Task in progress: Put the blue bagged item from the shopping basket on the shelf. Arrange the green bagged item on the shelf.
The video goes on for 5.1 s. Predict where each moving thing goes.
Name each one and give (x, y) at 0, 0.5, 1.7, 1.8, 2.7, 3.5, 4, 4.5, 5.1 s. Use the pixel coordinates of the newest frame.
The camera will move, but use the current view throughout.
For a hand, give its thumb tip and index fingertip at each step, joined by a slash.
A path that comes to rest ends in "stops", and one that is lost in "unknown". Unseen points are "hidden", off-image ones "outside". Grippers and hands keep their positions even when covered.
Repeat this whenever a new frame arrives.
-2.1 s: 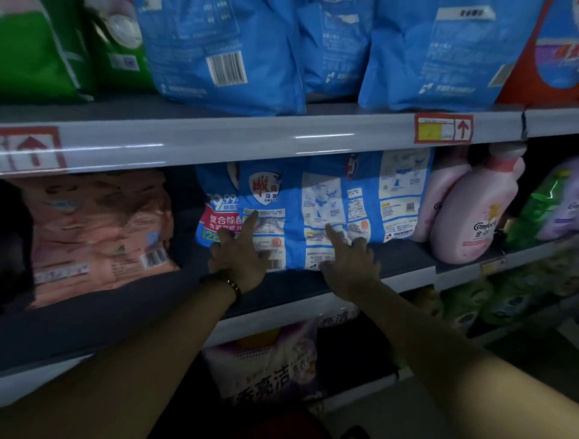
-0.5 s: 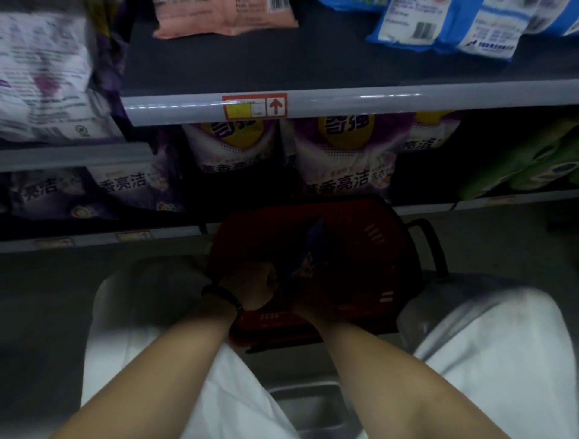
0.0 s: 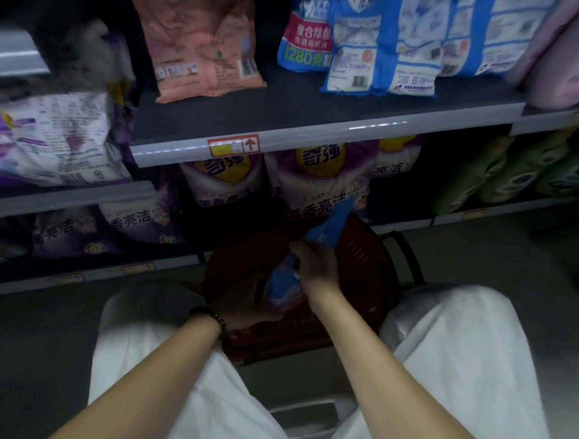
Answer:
blue detergent powder bag: (303, 261) (318, 253) (339, 17) (339, 21) outside stops
right hand: (287, 241)/(285, 253) (322, 245)/(318, 248) (349, 78)/(378, 67) (337, 111)/(360, 79) outside outside outside outside outside

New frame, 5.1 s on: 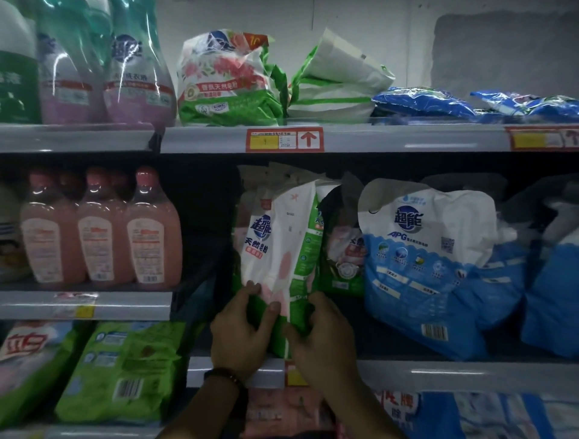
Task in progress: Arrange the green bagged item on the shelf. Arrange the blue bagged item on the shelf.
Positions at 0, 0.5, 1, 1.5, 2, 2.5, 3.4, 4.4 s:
green and white soap powder bag: (282, 262) (279, 263) (267, 252) (276, 248) (278, 242) (280, 246) (305, 252) (305, 252)
blue and white spouted detergent pouch: (556, 290) (556, 290) (556, 290) (556, 290) (556, 290) (556, 290) outside outside
left hand: (272, 303)/(261, 288) (265, 280)/(267, 272) (244, 259)/(234, 275) (279, 293)/(240, 255) (281, 274)/(261, 246) (282, 272)/(260, 249) (560, 324)/(550, 287) outside
right hand: (284, 323)/(296, 305) (281, 331)/(282, 306) (275, 310)/(310, 266) (286, 269)/(314, 259) (277, 297)/(298, 252) (301, 321)/(292, 256) outside outside

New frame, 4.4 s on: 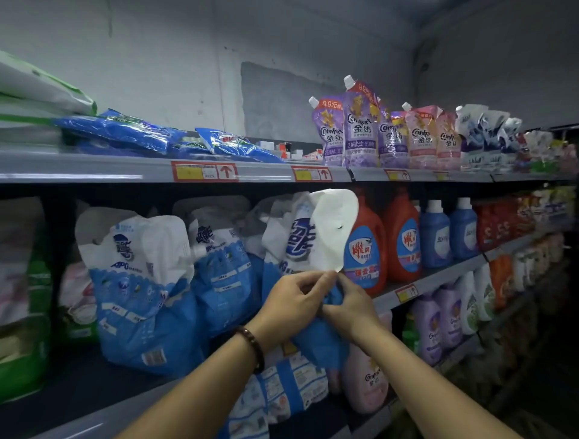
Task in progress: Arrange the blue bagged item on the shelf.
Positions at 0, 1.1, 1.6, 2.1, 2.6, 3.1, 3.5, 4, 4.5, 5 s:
blue and white spouted detergent pouch: (312, 272) (298, 261) (304, 256) stops
blue and white spouted detergent pouch: (222, 276) (222, 276) (222, 276) (222, 276) (222, 276) (213, 277) (218, 267) (216, 274) (207, 278) (199, 275)
blue and white spouted detergent pouch: (143, 290) (143, 290) (143, 290) (143, 290) (132, 288) (62, 303) (69, 299) stops
left hand: (335, 275)/(338, 283) (299, 303)/(274, 284) (308, 295)/(284, 276) (260, 310)/(259, 305) (202, 336)/(213, 313) (146, 351)/(145, 348) (155, 346)/(163, 324) (159, 336)/(157, 318) (159, 343)/(167, 312) (158, 348)/(170, 320)
right hand: (309, 304)/(318, 283) (320, 262)/(331, 262) (294, 272)/(323, 245) (299, 269)/(319, 249) (282, 295)/(291, 283) (197, 322)/(222, 297) (180, 304)/(226, 268) (207, 299)/(221, 283) (223, 296)/(224, 282) (176, 300)/(227, 274)

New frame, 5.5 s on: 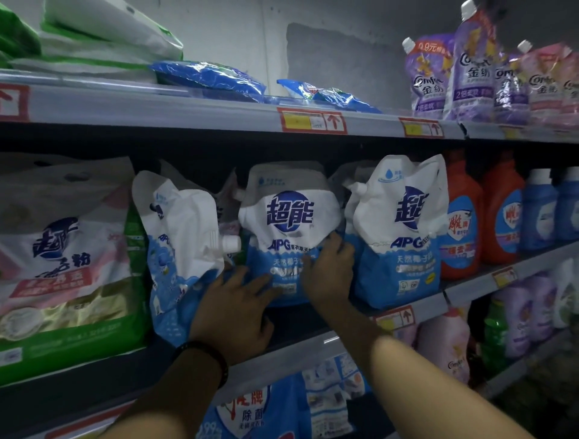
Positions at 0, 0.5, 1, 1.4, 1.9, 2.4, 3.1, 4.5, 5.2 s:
blue and white spouted detergent pouch: (181, 258) (193, 254) (189, 257) (192, 267) (166, 273) (169, 267) (304, 243) (299, 246) (311, 297)
left hand: (267, 323)/(272, 296) (273, 320)/(265, 316) (259, 320)/(251, 313) (221, 305)/(164, 289) (160, 248)/(150, 262) (110, 234)/(121, 244) (283, 213)/(280, 216) (280, 273)/(256, 272) outside
right hand: (301, 257)/(328, 238) (271, 264)/(288, 229) (278, 272)/(287, 258) (214, 299)/(218, 281) (181, 322)/(191, 292) (189, 332)/(242, 258) (305, 303)/(367, 229) (309, 267)/(317, 223) outside

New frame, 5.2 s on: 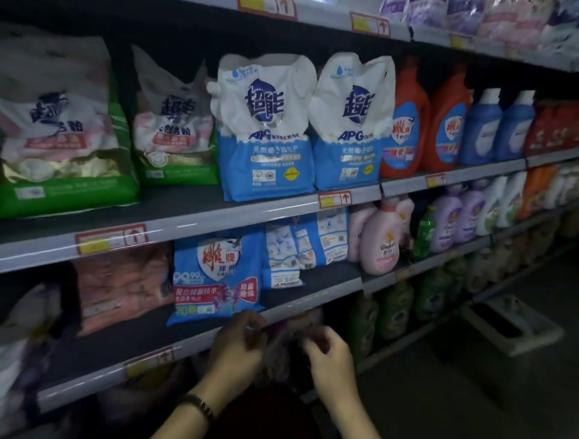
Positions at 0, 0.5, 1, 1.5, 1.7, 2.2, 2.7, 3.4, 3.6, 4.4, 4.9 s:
blue detergent powder bag: (280, 255) (280, 255) (279, 246) (275, 245) (275, 244) (284, 241) (284, 241) (284, 241) (284, 241) (284, 241) (275, 248)
blue detergent powder bag: (321, 237) (321, 237) (320, 233) (315, 233) (318, 235) (336, 239) (326, 240) (323, 241) (317, 236) (313, 231) (318, 236)
left hand: (264, 336)/(263, 326) (290, 284)/(290, 267) (296, 274)/(300, 265) (296, 260)/(285, 249) (300, 258)/(288, 248) (338, 254)/(327, 249) (327, 250)/(323, 246) (309, 226)/(312, 226) (301, 224)/(298, 232) (308, 276)/(311, 249) (270, 297)/(272, 283)
right hand: (301, 344)/(299, 336) (306, 295)/(307, 290) (329, 249)/(342, 242) (330, 246)/(342, 239) (333, 251)/(338, 247) (351, 247)/(354, 241) (308, 275)/(307, 262) (320, 260)/(333, 237) (311, 273)/(321, 246) (308, 261)/(319, 236) (286, 276)/(292, 269)

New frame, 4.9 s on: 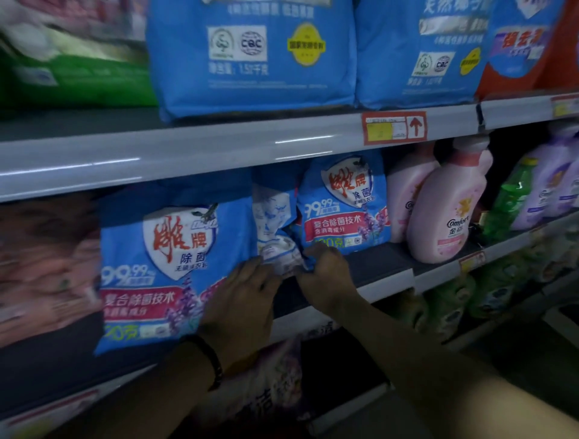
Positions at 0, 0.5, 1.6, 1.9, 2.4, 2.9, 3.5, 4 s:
blue detergent powder bag: (274, 224) (249, 229) (325, 252) (362, 371) (412, 379) (391, 249) (360, 213) (354, 211)
left hand: (267, 306)/(272, 281) (245, 298)/(230, 258) (407, 248)/(339, 270) (319, 311)/(325, 335) (336, 312)/(345, 315) (338, 224)/(340, 231) (359, 247)/(303, 231) (344, 271)/(306, 224)
right hand: (296, 268)/(306, 256) (258, 250)/(300, 243) (325, 337)/(338, 292) outside/(337, 422) (423, 396)/(382, 400) (392, 286)/(398, 279) (366, 252)/(402, 237) (366, 245)/(396, 225)

